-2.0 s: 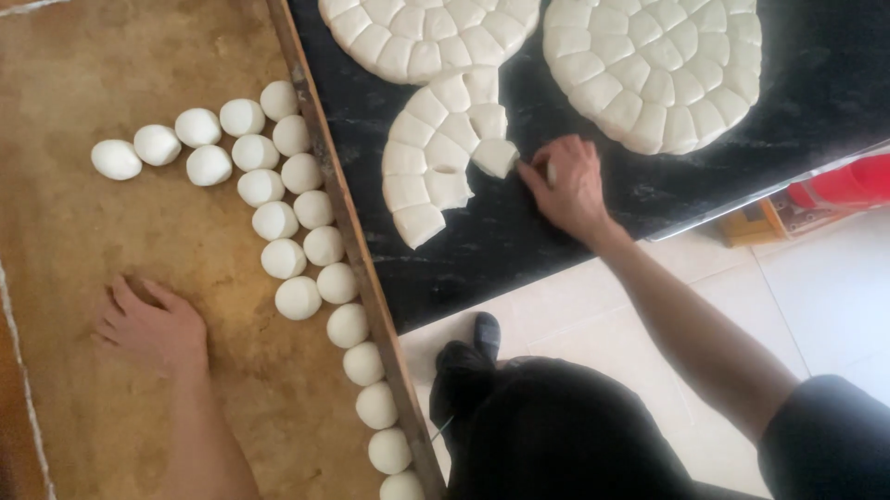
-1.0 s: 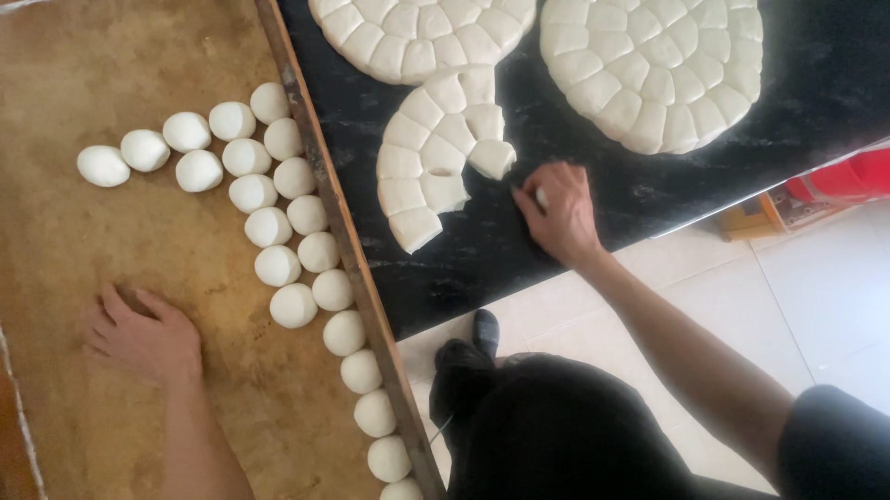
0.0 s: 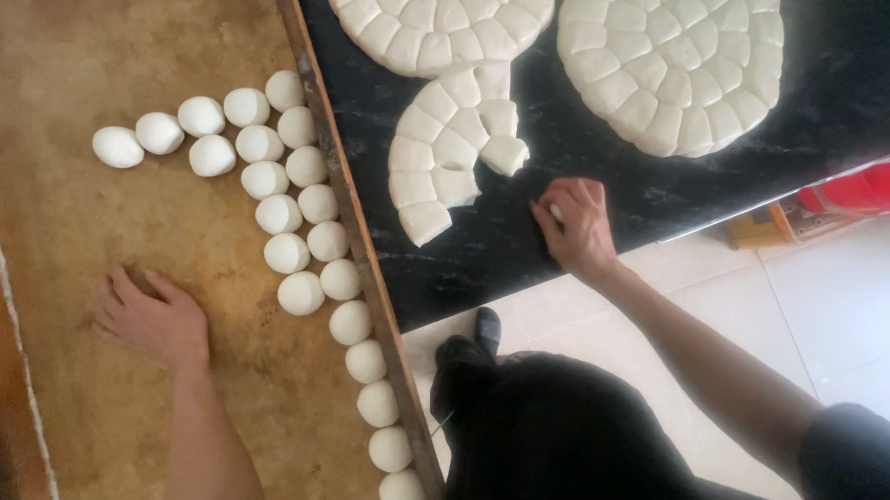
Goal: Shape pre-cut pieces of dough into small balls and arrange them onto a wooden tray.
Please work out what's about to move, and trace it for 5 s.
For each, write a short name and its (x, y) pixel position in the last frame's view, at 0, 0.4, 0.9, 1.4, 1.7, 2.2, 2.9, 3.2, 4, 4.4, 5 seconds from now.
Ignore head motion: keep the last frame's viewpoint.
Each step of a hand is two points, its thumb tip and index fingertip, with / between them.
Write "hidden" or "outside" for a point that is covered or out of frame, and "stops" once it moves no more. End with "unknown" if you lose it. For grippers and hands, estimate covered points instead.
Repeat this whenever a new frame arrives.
small white dough piece: (560, 211) (574, 177) (398, 166) (171, 178) (167, 163) stops
small white dough piece: (505, 154) (505, 154) hidden hidden hidden (499, 177) (576, 172) (556, 236) (561, 162) (581, 164) (557, 178)
left hand: (153, 276)/(123, 268) (161, 276)/(129, 271) (145, 281)/(112, 274) (156, 288)/(115, 283) (156, 284)/(111, 275) (152, 260)/(119, 250) (149, 264)/(109, 254) (149, 262)/(113, 253) (153, 267)/(117, 260) (157, 267)/(125, 262) (163, 271)/(128, 262)
right hand: (537, 210)/(541, 210) (545, 178)/(556, 176) (375, 205)/(368, 151) (170, 197)/(106, 160) (300, 95)/(288, 63) (476, 181)/(513, 168) (552, 169)/(576, 161) (533, 230)/(537, 226) (536, 152)/(546, 149) (560, 151)/(568, 157) (530, 175)/(539, 175)

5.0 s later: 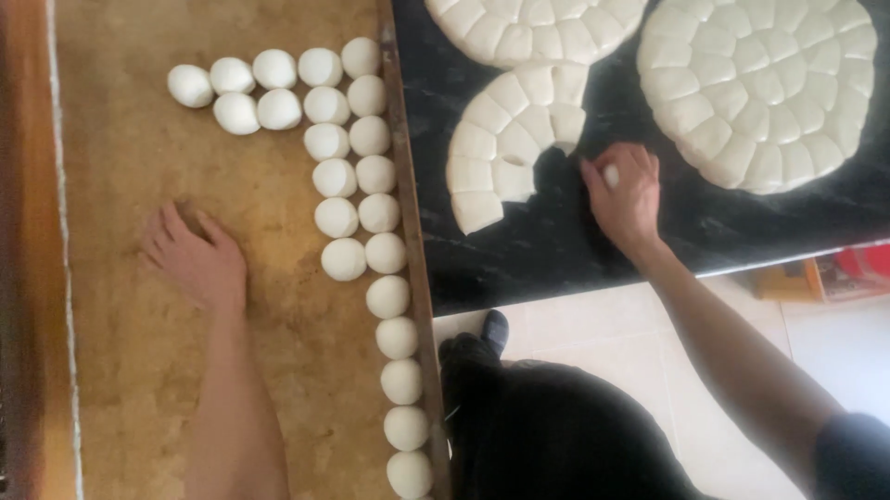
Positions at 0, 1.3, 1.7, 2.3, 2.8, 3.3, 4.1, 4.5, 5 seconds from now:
small white dough piece: (613, 176) (270, 137) stops
small white dough piece: (570, 85) (570, 85) (558, 95) (612, 164) (619, 204) (624, 191) (578, 220) (578, 189) (617, 190)
left hand: (204, 216)/(170, 203) (179, 228)/(139, 213) (180, 213)/(146, 198) (178, 209)/(142, 195) (178, 215)/(146, 202) (177, 214)/(144, 200) (184, 214)/(152, 202) (183, 216)/(154, 204) (193, 202)/(163, 194)
right hand: (588, 170)/(597, 170) (564, 75)/(568, 63) (535, 110)/(567, 93) (604, 161)/(609, 154) (600, 205)/(606, 196) (600, 189)/(614, 189) (558, 220)/(562, 219) (556, 187)/(563, 188) (590, 199)/(618, 171)

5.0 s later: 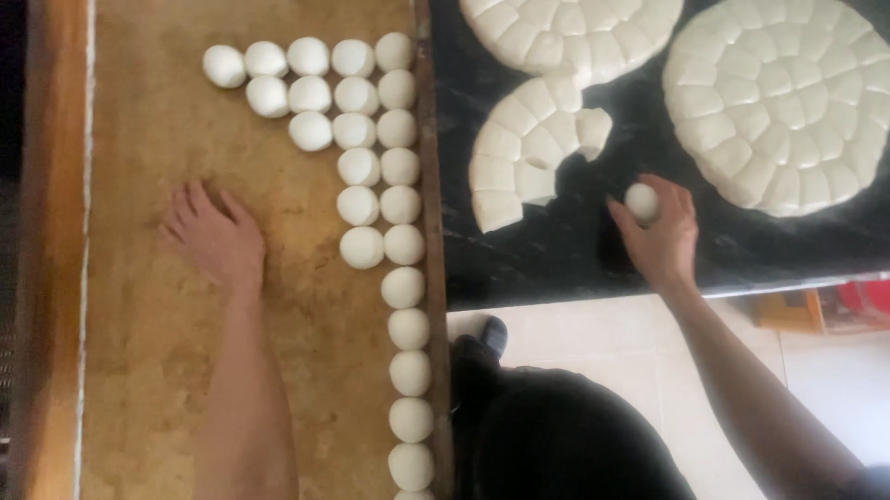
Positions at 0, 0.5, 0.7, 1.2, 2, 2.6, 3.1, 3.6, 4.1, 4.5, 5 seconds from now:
small white dough piece: (641, 200) (363, 183) (292, 186) (312, 180) stops
small white dough piece: (592, 132) (592, 132) (592, 132) (592, 132) (658, 202) (658, 155) (651, 152) (652, 144) (652, 149) (593, 207) (308, 235)
left hand: (225, 193)/(197, 184) (226, 210)/(187, 195) (216, 213)/(169, 199) (222, 196)/(181, 180) (228, 186)/(186, 172) (224, 189)/(182, 176) (229, 194)/(187, 174) (230, 194)/(191, 175) (231, 190)/(194, 176) (233, 206)/(196, 192) (224, 218)/(184, 204)
right hand: (614, 207)/(643, 180) (378, 205)/(350, 160) (314, 192)/(284, 174) (605, 97)/(607, 100) (634, 198)/(647, 194) (629, 145)/(651, 137) (621, 143)/(635, 150) (628, 130)/(637, 134) (628, 135)/(642, 143) (582, 227)/(597, 185) (328, 242)/(295, 227)

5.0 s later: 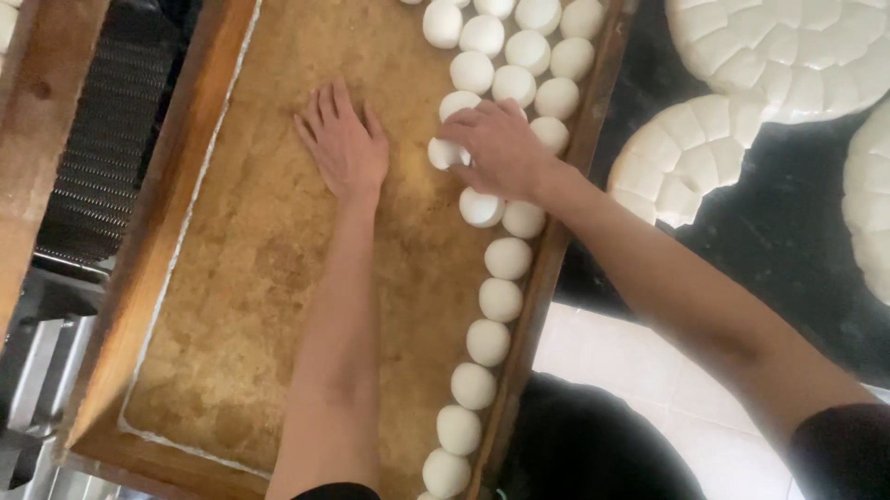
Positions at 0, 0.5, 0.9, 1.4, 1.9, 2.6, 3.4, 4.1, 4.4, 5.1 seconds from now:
small white dough piece: outside outside outside outside (821, 214) (800, 210) (763, 262) (759, 221) (761, 288) (433, 195)
left hand: (368, 108)/(338, 81) (360, 113)/(337, 84) (353, 119)/(329, 94) (350, 105)/(329, 84) (353, 109)/(327, 87) (349, 115)/(323, 91) (348, 127)/(320, 102) (357, 133)/(330, 105) (375, 125)/(345, 95) (371, 120)/(340, 89)
right hand: (467, 165)/(443, 138) (830, 220)/(833, 206) outside outside (753, 242)/(777, 208) (744, 181)/(780, 189) (732, 249)/(747, 249) (727, 203)/(740, 216) (740, 299)/(781, 268) (484, 183)/(477, 134)

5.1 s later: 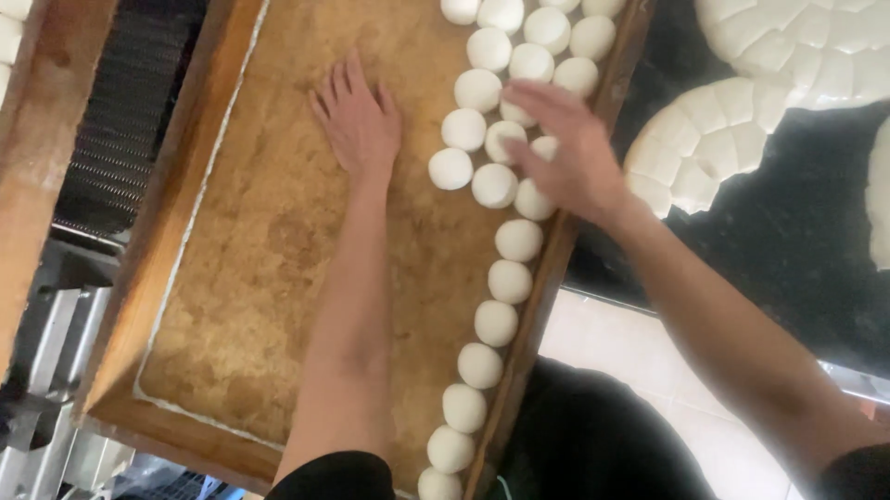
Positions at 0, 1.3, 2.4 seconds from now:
small white dough piece: (769, 106) (810, 228) (820, 174)
left hand: (383, 86)/(351, 51) (382, 56)/(349, 32) (360, 55)/(337, 70)
right hand: (509, 144)/(505, 90) (795, 206)/(811, 207) (798, 154)/(822, 159)

